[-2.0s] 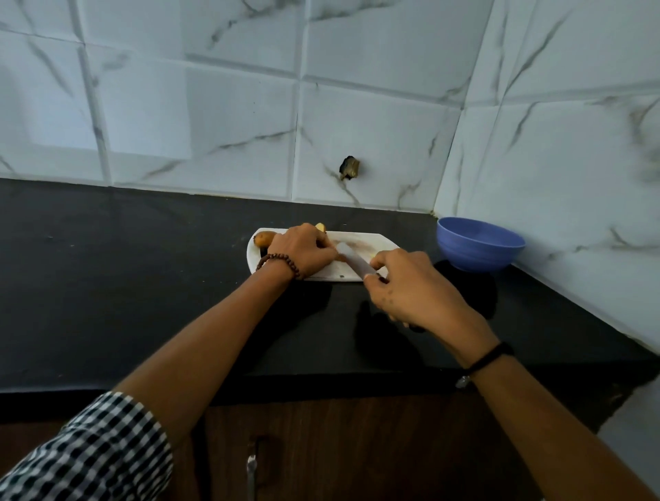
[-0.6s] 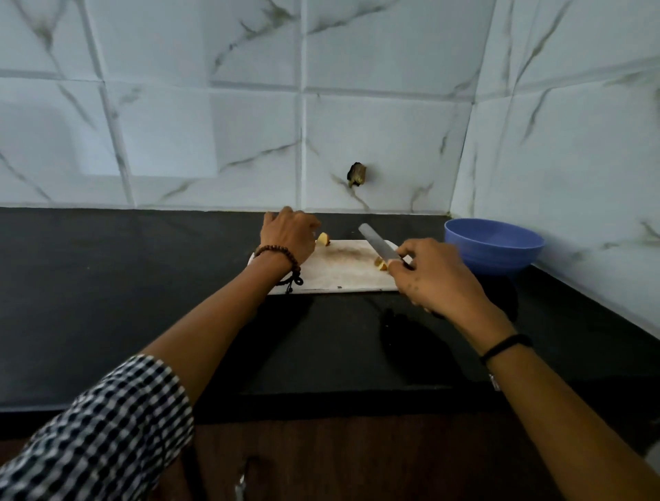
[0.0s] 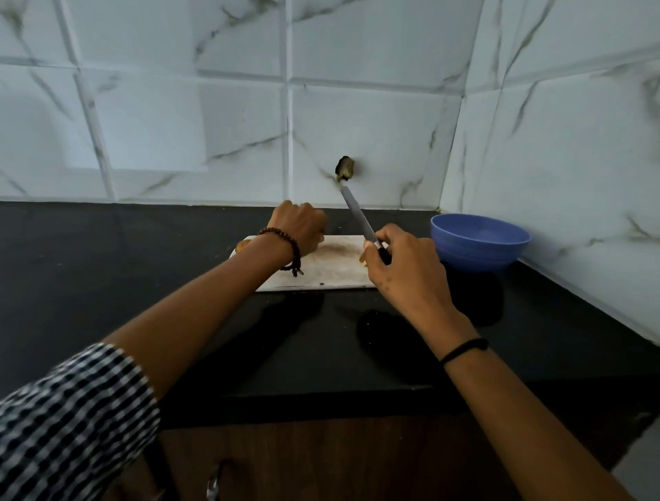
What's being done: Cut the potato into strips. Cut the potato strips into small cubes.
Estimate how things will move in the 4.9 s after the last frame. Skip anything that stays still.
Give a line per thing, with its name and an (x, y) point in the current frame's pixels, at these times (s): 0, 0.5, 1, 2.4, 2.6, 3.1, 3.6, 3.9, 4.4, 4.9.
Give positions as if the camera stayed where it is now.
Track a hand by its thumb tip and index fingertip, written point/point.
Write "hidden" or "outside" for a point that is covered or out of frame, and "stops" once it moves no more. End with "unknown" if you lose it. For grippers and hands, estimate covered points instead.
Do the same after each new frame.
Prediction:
black-handled kitchen knife: (371, 233) (367, 239) (343, 259) (339, 274) (345, 283) (367, 259) (331, 239) (332, 228) (332, 215) (350, 235)
cut potato chunk: (314, 245) (321, 259) (322, 261) (320, 261) (321, 261) (325, 264) (317, 254) (317, 253) (319, 253) (334, 262)
left hand: (321, 229)/(318, 228) (324, 263)/(321, 248) (323, 263)/(320, 253) (319, 262)/(316, 254) (319, 261)/(317, 253) (325, 262)/(321, 255) (316, 257)/(311, 252) (315, 254)/(312, 250) (319, 253)/(314, 250) (336, 262)/(330, 261)
right hand: (365, 240)/(371, 241) (364, 247)/(369, 248) (347, 260)/(344, 263) (334, 270)/(350, 283) (341, 287)/(355, 294) (364, 258)/(364, 267) (331, 266)/(337, 258) (332, 242)/(335, 243) (324, 241)/(331, 232) (346, 233)/(352, 253)

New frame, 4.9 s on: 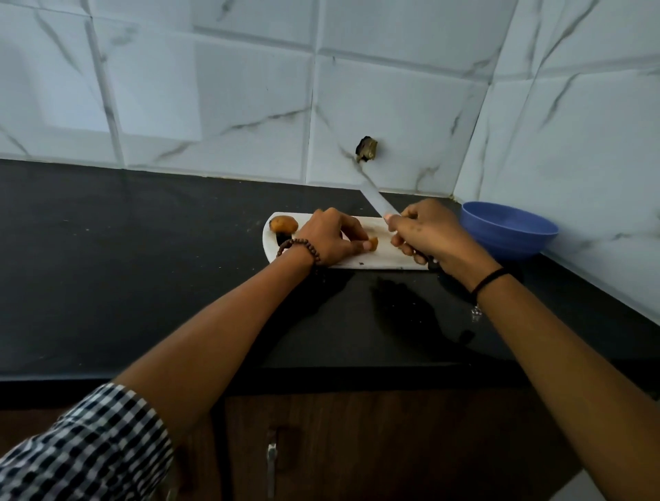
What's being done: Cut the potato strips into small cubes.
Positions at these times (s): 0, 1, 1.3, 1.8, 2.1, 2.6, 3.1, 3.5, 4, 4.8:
black-handled kitchen knife: (392, 217) (393, 248) (396, 263) (421, 262) (415, 252) (425, 244) (407, 255) (405, 253) (399, 257) (399, 260)
left hand: (375, 243)/(367, 242) (371, 242)/(364, 242) (371, 241)/(365, 242) (369, 243)/(361, 239) (375, 239)/(367, 228) (382, 241)/(377, 237) (376, 244)/(369, 241) (366, 241)/(366, 236) (368, 245)/(365, 242) (372, 244)/(369, 243)
right hand: (388, 215)/(392, 235) (388, 254)/(393, 253) (395, 267)/(404, 264) (416, 260)/(410, 258) (414, 253)/(411, 243) (422, 242)/(416, 243) (404, 253)/(400, 258) (402, 252)/(400, 255) (396, 258)/(398, 264) (393, 259)/(394, 248)

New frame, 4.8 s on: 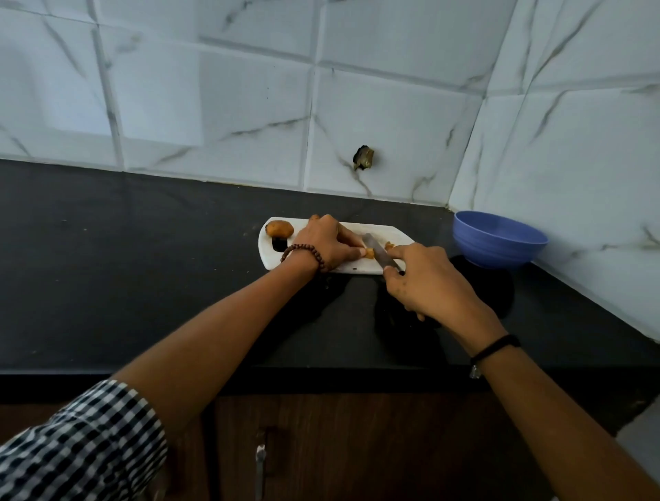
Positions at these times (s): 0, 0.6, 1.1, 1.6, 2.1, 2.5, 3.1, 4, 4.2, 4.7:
black-handled kitchen knife: (391, 265) (377, 254) (380, 265) (419, 280) (401, 276) (429, 266) (395, 253) stops
cut potato chunk: hidden hidden hidden hidden (346, 232) (346, 232) (345, 233) (364, 244) stops
left hand: (366, 250)/(363, 249) (364, 250)/(361, 251) (366, 250)/(363, 249) (365, 247)/(362, 247) (335, 228)/(340, 225) (337, 219)/(347, 206) (343, 228)/(353, 213) (360, 245)/(366, 229) (370, 241)/(366, 234) (372, 243)/(370, 238)
right hand: (386, 265)/(386, 254) (379, 263)/(380, 243) (380, 275)/(381, 260) (411, 280)/(412, 270) (397, 273)/(395, 252) (429, 267)/(425, 249) (395, 252)/(388, 236) (391, 252)/(391, 228) (393, 251)/(390, 232) (395, 252)/(390, 236)

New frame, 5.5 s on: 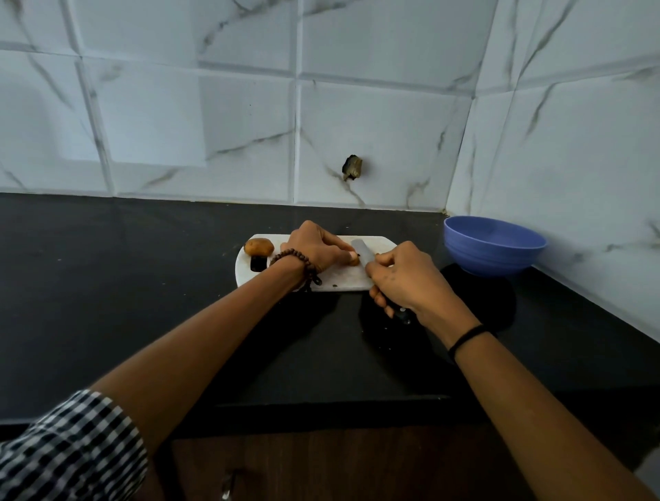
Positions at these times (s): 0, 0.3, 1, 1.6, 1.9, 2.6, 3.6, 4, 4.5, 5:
black-handled kitchen knife: (373, 265) (372, 271) (373, 277) (376, 279) (384, 275) (372, 244) (361, 241) (363, 241) (360, 242) (366, 244)
left hand: (357, 255)/(351, 252) (360, 254)/(351, 252) (358, 253)/(351, 253) (357, 252)/(355, 251) (356, 252)/(353, 250) (345, 254)/(362, 251) (345, 259)/(348, 252) stops
right hand: (366, 258)/(367, 284) (365, 266)/(366, 288) (369, 272)/(369, 273) (362, 266)/(367, 264) (379, 272)/(379, 254) (362, 265)/(370, 260) (347, 265)/(360, 250) (351, 265)/(360, 248) (352, 264)/(358, 248) (365, 240)/(363, 245)

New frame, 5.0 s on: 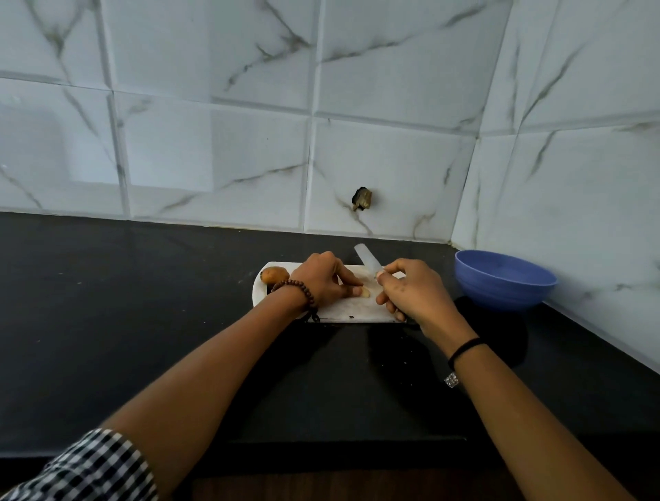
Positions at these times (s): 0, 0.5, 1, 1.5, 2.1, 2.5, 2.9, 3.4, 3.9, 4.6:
black-handled kitchen knife: (382, 276) (378, 294) (373, 291) (373, 290) (370, 287) (367, 288) (366, 293) (391, 317) (401, 304) (401, 292)
cut potato chunk: (365, 292) (361, 291) (362, 294) (363, 293) (362, 293) (362, 293) (361, 292) (360, 291) (360, 292) (380, 291)
left hand: (363, 290)/(362, 283) (359, 290)/(357, 283) (355, 291)/(358, 286) (360, 291)/(358, 283) (361, 291)/(356, 284) (359, 289)/(354, 285) (358, 287)/(355, 283) (360, 287)/(358, 283) (341, 279)/(356, 270) (311, 261)/(314, 259)
right hand: (381, 272)/(379, 276) (377, 294)/(379, 300) (376, 300)/(381, 291) (373, 295)/(377, 286) (370, 292)/(377, 286) (371, 298)/(372, 286) (372, 305)/(372, 294) (389, 326)/(395, 320) (390, 305)/(393, 293) (397, 294)/(396, 277)

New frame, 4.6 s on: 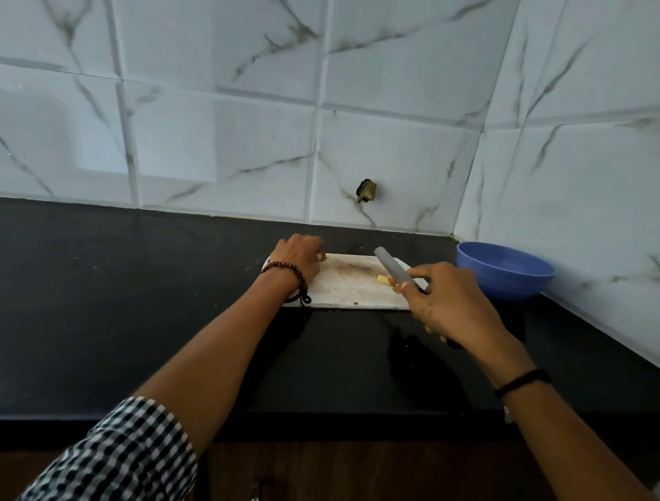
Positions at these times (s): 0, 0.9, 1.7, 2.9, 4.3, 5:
black-handled kitchen knife: (404, 280) (386, 266) (373, 275) (369, 289) (368, 249) (354, 229)
cut potato chunk: (321, 256) (356, 277) (358, 279) (353, 276) (337, 265) (351, 272)
left hand: (316, 250)/(319, 248) (359, 281)/(358, 269) (358, 279)/(353, 269) (352, 276)/(349, 269) (338, 257)/(341, 256) (354, 268)/(348, 267)
right hand: (400, 282)/(400, 266) (378, 266)/(380, 254) (373, 275)/(365, 271) (368, 291)/(376, 295) (357, 272)/(367, 263) (341, 241)/(356, 243)

